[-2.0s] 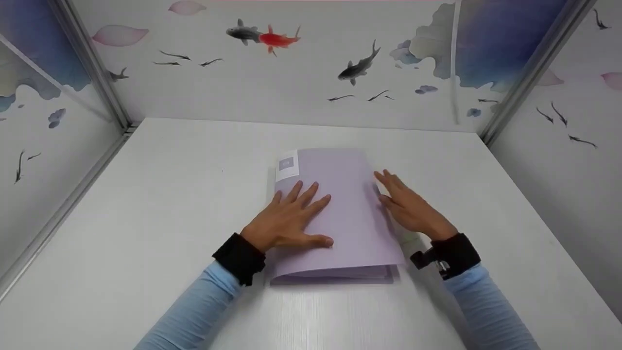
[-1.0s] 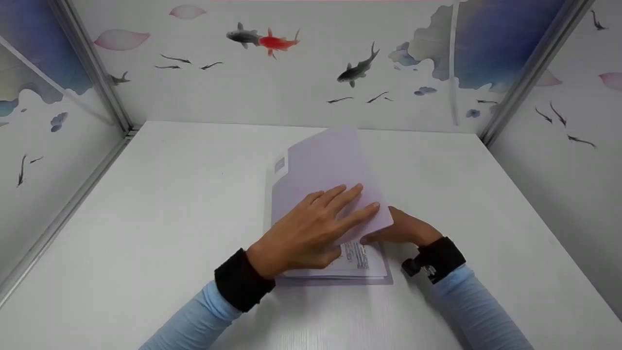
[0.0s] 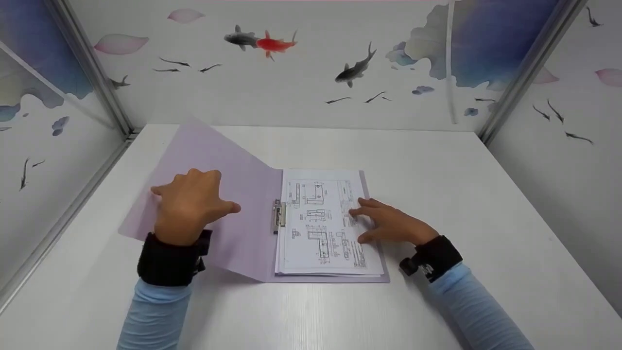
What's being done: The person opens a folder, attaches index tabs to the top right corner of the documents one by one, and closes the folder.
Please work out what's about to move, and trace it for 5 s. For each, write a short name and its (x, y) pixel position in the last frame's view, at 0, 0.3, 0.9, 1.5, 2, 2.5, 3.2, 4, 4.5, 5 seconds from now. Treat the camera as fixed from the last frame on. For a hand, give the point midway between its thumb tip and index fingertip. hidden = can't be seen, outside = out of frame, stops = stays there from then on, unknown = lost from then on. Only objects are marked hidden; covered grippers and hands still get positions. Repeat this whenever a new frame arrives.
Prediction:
pale green index tab: hidden hidden hidden hidden hidden hidden (400, 235) (405, 238) (409, 235) (420, 215)
left hand: (233, 202) (241, 204) (277, 227) (289, 219) (334, 240) (385, 261) stops
right hand: (358, 228) (358, 228) (358, 227) (373, 222) (395, 236) (398, 234) (400, 234) (413, 232) (422, 229) (424, 213)

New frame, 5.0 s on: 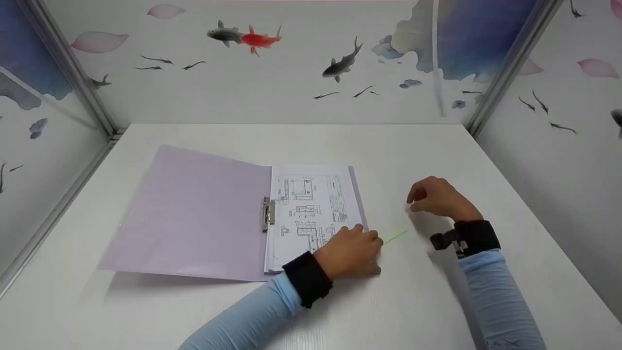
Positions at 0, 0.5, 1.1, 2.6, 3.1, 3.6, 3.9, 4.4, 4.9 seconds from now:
pale green index tab: (409, 208) (396, 203) (359, 179) (354, 173) (352, 175) (363, 174) stops
left hand: (380, 258) (355, 234) (347, 253) (347, 253) (346, 253) (343, 249) (342, 245) (340, 255) (333, 235)
right hand: (413, 206) (399, 200) (361, 177) (355, 176) (356, 176) (357, 198) (351, 234) (348, 234) (348, 210)

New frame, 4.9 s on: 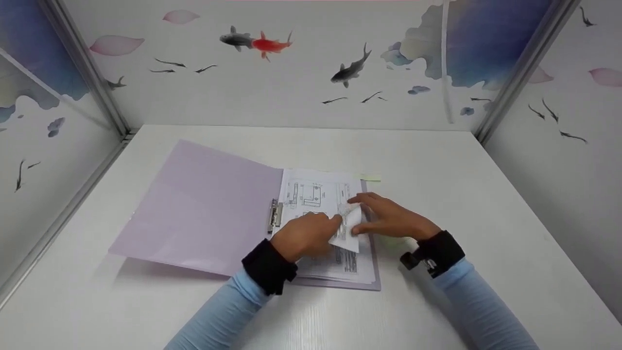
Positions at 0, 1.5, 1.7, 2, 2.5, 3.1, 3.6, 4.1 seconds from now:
white technical drawing sheet: (322, 212) (254, 201) (247, 209) stops
pale green index tab: (371, 178) (239, 126) (221, 148) (213, 153) (221, 152) stops
left hand: (339, 239) (220, 242) (210, 251) (215, 259) (231, 248) (350, 258) (361, 261) (369, 259)
right hand: (354, 214) (352, 236) (351, 236) (351, 236) (351, 237) (351, 237) (369, 222) (396, 240)

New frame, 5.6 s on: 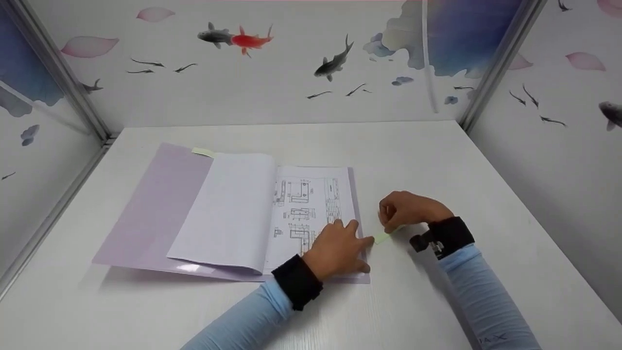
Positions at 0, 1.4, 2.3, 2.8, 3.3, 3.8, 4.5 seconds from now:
pale green index tab: (383, 233) (392, 211) (355, 176) (347, 172) stops
left hand: (373, 256) (375, 250) (350, 248) stops
right hand: (391, 228) (393, 205) (354, 171) (345, 170) stops

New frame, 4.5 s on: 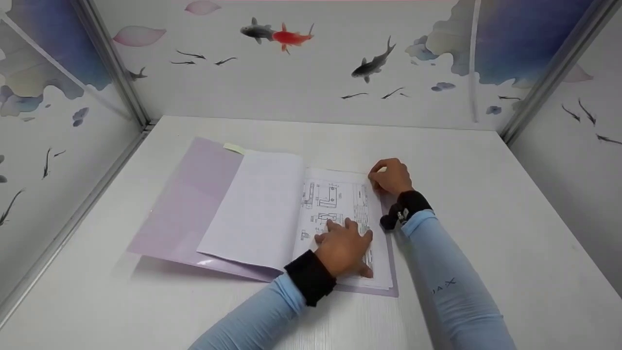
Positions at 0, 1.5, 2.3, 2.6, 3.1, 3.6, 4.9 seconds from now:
white technical drawing sheet: (338, 221) (338, 221) (338, 221) (338, 221) (340, 220) (339, 214) (314, 198)
pale green index tab: (377, 174) (379, 174) (386, 176) (386, 176) (386, 176) (387, 177) (364, 152)
left hand: (376, 255) (377, 256) (377, 253) (376, 251) (355, 270) (342, 252) (284, 184)
right hand: (374, 176) (384, 174) (380, 220) (375, 246) (372, 242) (373, 231) (369, 246)

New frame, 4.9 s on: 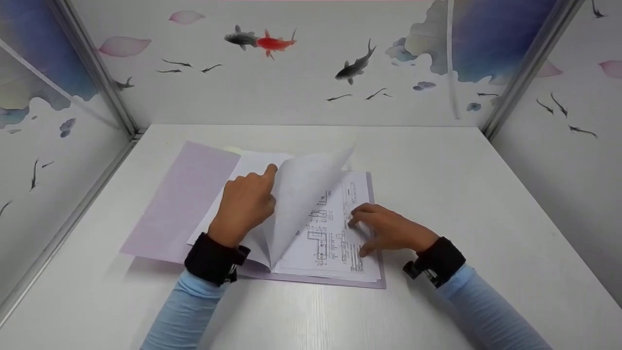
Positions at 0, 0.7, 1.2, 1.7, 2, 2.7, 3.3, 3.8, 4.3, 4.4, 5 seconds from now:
white technical drawing sheet: (301, 197) (254, 206) (253, 214) (251, 208) stops
pale green index tab: (348, 151) (238, 146) (226, 159) (230, 153) stops
left hand: (271, 184) (226, 237) (225, 253) (323, 249) (348, 257) (366, 258) (386, 261) stops
right hand: (358, 242) (358, 243) (358, 243) (357, 242) (359, 241) (404, 239) (403, 238) (404, 236) (403, 232) (402, 232) (413, 231)

